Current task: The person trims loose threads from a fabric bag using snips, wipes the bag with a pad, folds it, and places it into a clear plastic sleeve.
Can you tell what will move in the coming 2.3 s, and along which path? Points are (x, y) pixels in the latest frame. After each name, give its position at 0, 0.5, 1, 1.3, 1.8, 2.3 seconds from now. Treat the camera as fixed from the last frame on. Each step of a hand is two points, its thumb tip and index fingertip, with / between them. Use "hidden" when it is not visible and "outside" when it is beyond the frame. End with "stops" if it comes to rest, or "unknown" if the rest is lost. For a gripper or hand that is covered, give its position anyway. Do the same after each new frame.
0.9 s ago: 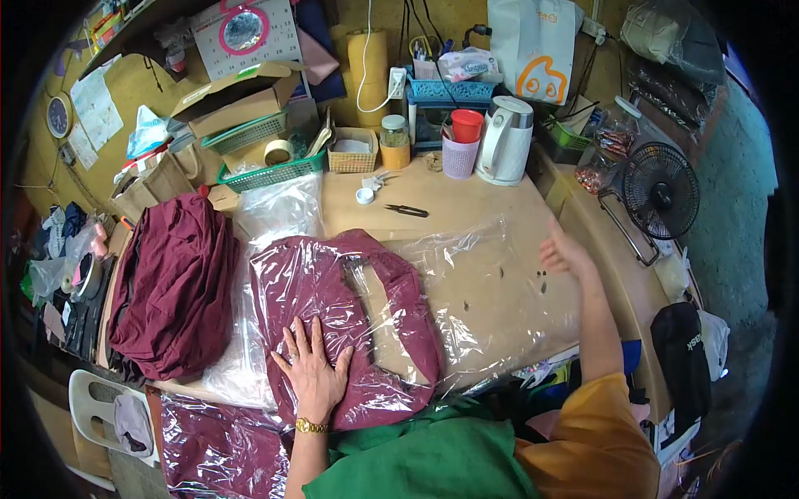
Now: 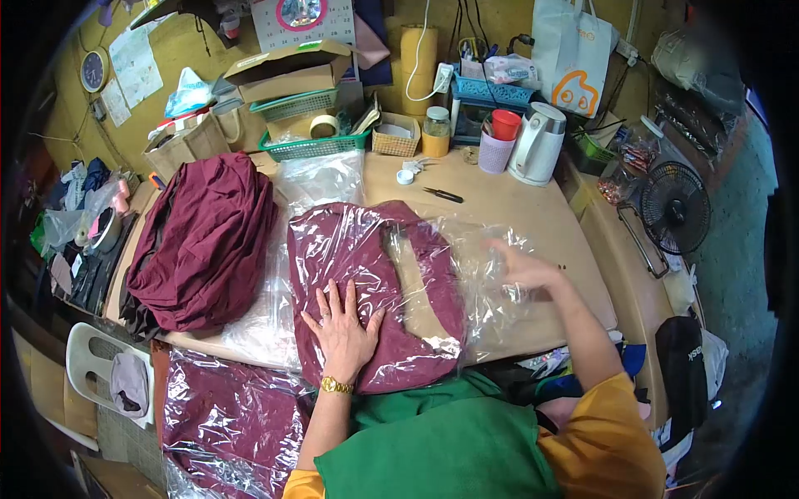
maroon fabric bag in clear plastic sleeve: (381, 297) (359, 222) (348, 290) (355, 308) (374, 304) (386, 295)
left hand: (381, 312)/(347, 283) (345, 302)/(345, 287) (252, 339)/(224, 317) (309, 260)/(291, 227) (353, 248)/(320, 218) (389, 217)/(388, 220)
right hand: (493, 265)/(489, 249) (326, 13)/(322, 24) (549, 229)/(543, 225) (498, 221)/(508, 197) (520, 274)/(528, 280) (505, 247)/(513, 240)

